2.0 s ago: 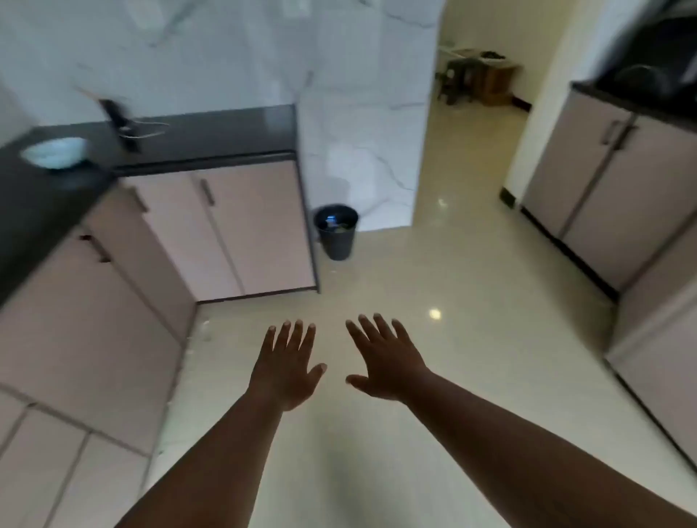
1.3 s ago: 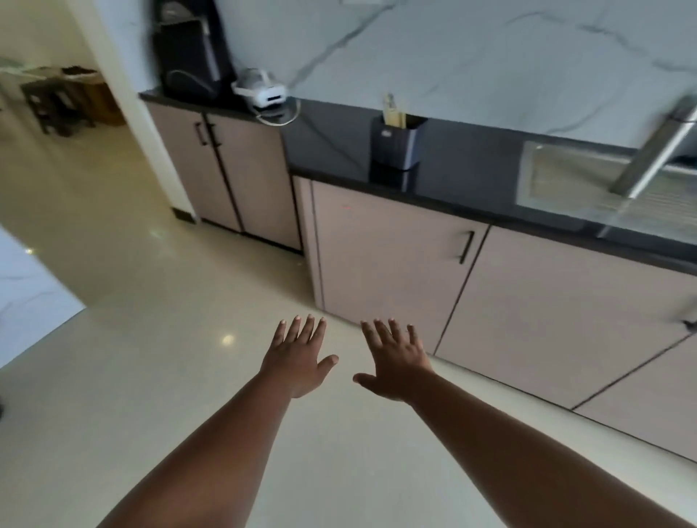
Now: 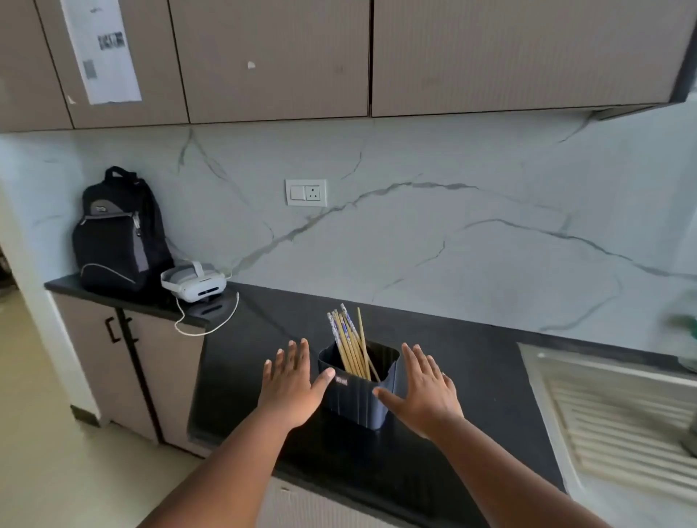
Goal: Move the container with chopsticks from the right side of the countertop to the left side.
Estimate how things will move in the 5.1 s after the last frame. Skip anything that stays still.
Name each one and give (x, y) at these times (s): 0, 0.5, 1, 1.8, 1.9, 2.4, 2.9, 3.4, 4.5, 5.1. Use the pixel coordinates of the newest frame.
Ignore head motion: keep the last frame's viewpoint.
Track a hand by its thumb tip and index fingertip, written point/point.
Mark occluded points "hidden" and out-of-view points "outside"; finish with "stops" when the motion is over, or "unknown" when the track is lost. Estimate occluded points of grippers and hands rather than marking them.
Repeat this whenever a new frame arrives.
dark gray ribbed chopstick container: (358, 386) (358, 389) (358, 380) (276, 454) (248, 496) outside hidden hidden hidden hidden
left hand: (330, 367)/(303, 337) (335, 317)/(320, 329) (336, 308)/(349, 330) (211, 394)/(241, 400) (167, 440)/(211, 443) unknown
right hand: (374, 385)/(407, 339) (380, 347)/(402, 356) (382, 344)/(379, 355) (283, 383)/(276, 416) (254, 414)/(244, 451) outside unknown

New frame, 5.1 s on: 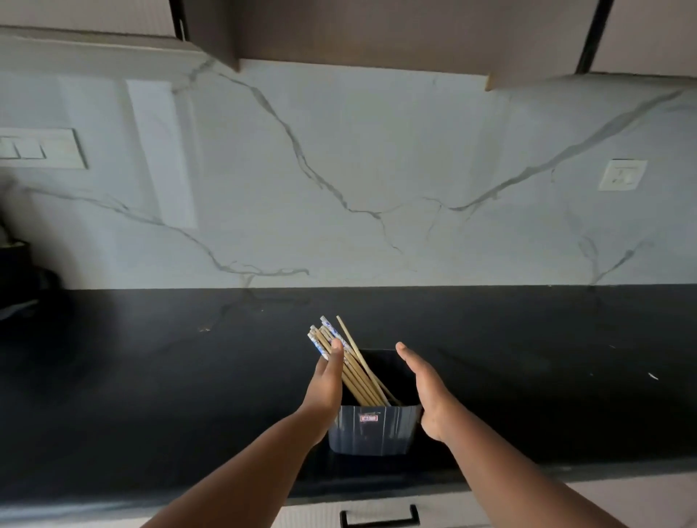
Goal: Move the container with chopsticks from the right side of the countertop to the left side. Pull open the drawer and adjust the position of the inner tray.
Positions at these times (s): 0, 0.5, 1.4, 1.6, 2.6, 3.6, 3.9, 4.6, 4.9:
dark gray ribbed chopstick container: (375, 407) (360, 363) (363, 357) stops
beige drawer with black handle: (379, 515) (379, 515) (379, 515) (379, 515) outside outside outside stops
left hand: (338, 340)/(345, 348) (345, 313)/(339, 321) (307, 435)/(284, 397) (306, 435)/(284, 397) (299, 427)/(279, 398) (299, 426)/(277, 397) (298, 425)/(275, 395) (301, 459)/(287, 419) outside/(333, 524)
right hand: (393, 341)/(398, 353) (386, 313)/(386, 325) (362, 475)/(368, 432) outside outside outside outside outside outside

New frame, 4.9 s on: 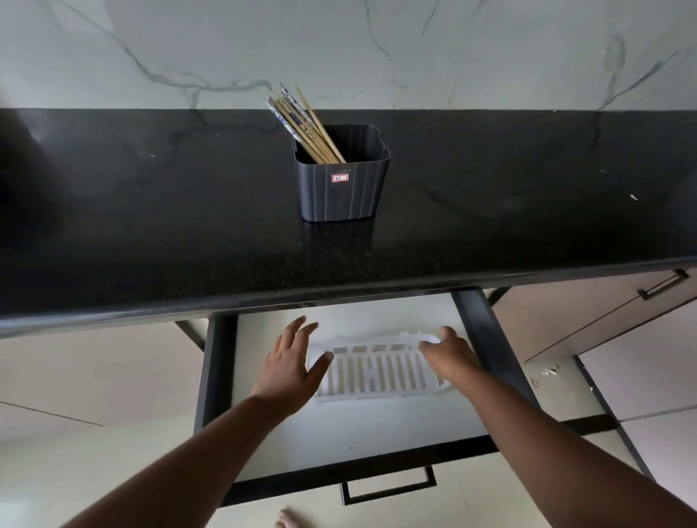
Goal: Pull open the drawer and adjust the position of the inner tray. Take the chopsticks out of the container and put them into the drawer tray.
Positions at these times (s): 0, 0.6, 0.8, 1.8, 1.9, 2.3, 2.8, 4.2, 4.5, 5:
dark gray ribbed chopstick container: (341, 174) (341, 174) (341, 174) (340, 176) (348, 182) (359, 227) (357, 230) (358, 224) stops
pair of wooden chopsticks with blue-white ends: hidden hidden hidden hidden hidden hidden hidden (396, 96) (455, 56) (525, 58)
left hand: (330, 353)/(315, 323) (303, 356)/(306, 371) (305, 353)/(301, 371) (319, 149)/(308, 146) (329, 160)/(315, 149) (341, 210)/(312, 189) (339, 204)/(287, 183) (356, 73)/(337, 9) (393, 88)/(462, 41) outside
right hand: (420, 342)/(441, 328) (423, 356)/(422, 333) (425, 360)/(425, 337) (375, 153)/(383, 146) (384, 161)/(389, 152) (399, 213)/(397, 194) (372, 170)/(369, 165) (396, 25)/(390, 27) outside outside

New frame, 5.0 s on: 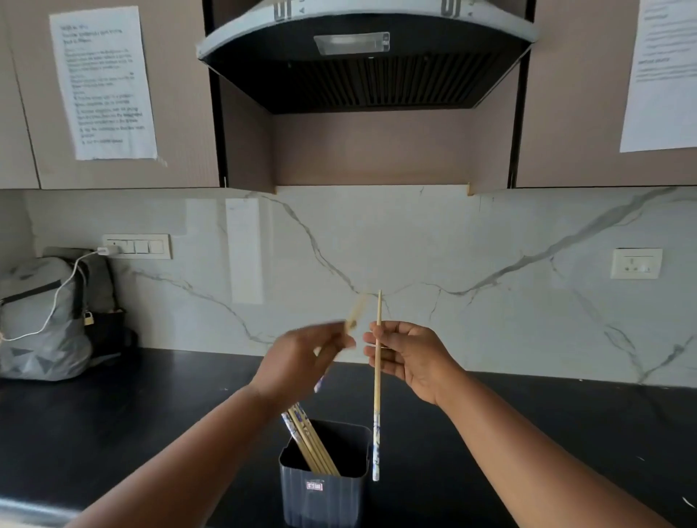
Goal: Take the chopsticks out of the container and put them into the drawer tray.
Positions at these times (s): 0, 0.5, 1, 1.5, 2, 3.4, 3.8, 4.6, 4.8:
pair of wooden chopsticks with blue-white ends: (377, 383) (324, 376) (290, 377) (290, 450) outside outside outside hidden hidden
left hand: (346, 337)/(355, 328) (335, 352)/(333, 351) (302, 351)/(302, 354) (294, 427)/(295, 433) (259, 489)/(259, 486) (272, 516)/(263, 473) stops
right hand: (370, 328)/(367, 328) (324, 322)/(325, 319) (293, 339)/(299, 334) (287, 480)/(290, 476) outside outside (292, 527)/outside (302, 441)/(311, 438) (306, 442)/(313, 440)

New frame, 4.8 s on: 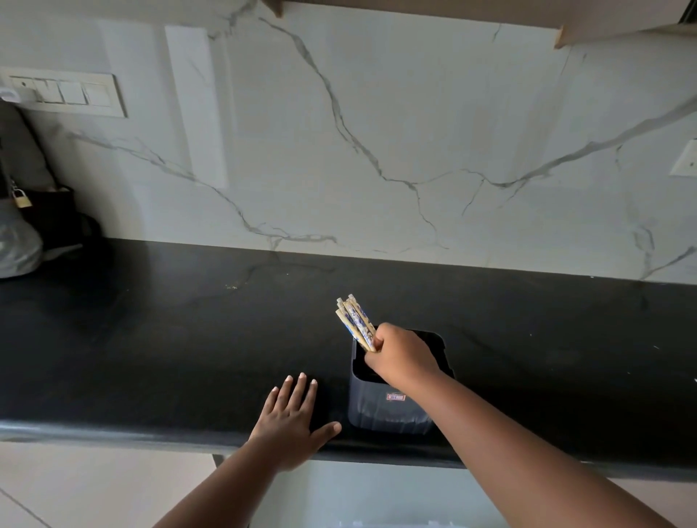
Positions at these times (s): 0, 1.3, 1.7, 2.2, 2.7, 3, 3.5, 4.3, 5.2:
pair of wooden chopsticks with blue-white ends: (368, 333) (403, 271) (396, 282) (378, 282) (394, 275) (399, 284) (391, 300) outside outside
left hand: (336, 421)/(311, 376) (386, 300)/(409, 291) (364, 268)/(379, 231) (380, 274)/(382, 279) (394, 266)/(395, 266) (399, 276)/(407, 276) (392, 293)/(398, 296) (332, 410)/(313, 375) (332, 408)/(313, 370)
right hand: (372, 350)/(380, 348) (397, 221)/(391, 229) (388, 234)/(382, 239) (410, 219)/(401, 203) (406, 286)/(374, 280) (401, 296)/(370, 291) (390, 275)/(387, 268) outside outside

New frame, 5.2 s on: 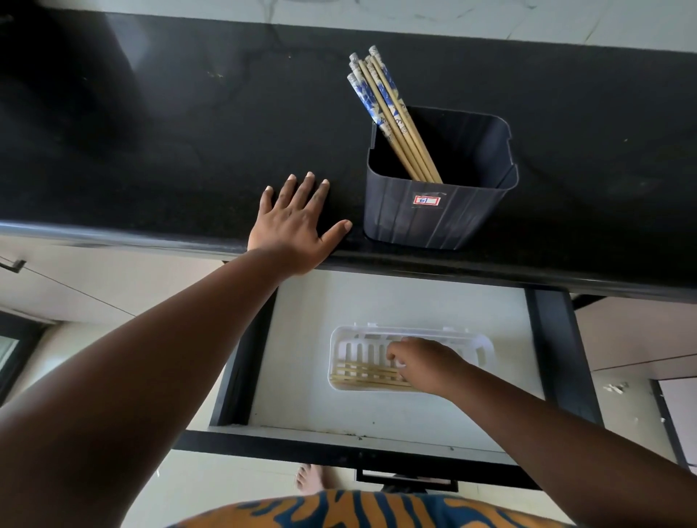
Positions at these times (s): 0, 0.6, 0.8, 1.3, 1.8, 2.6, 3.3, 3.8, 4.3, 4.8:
pair of wooden chopsticks with blue-white ends: (387, 373) (408, 385) (408, 385) hidden hidden hidden hidden hidden hidden hidden
pair of wooden chopsticks with blue-white ends: hidden hidden hidden (410, 131) (416, 130) outside outside outside outside outside
left hand: (346, 219)/(323, 177) (346, 220)/(322, 175) (345, 219)/(322, 174) (345, 219)/(322, 175) (345, 218)/(320, 175) outside outside outside outside outside
right hand: (407, 367)/(395, 362) (376, 340)/(376, 331) (391, 217)/(390, 215) (411, 144)/(420, 123) (410, 145)/(411, 132) outside unknown

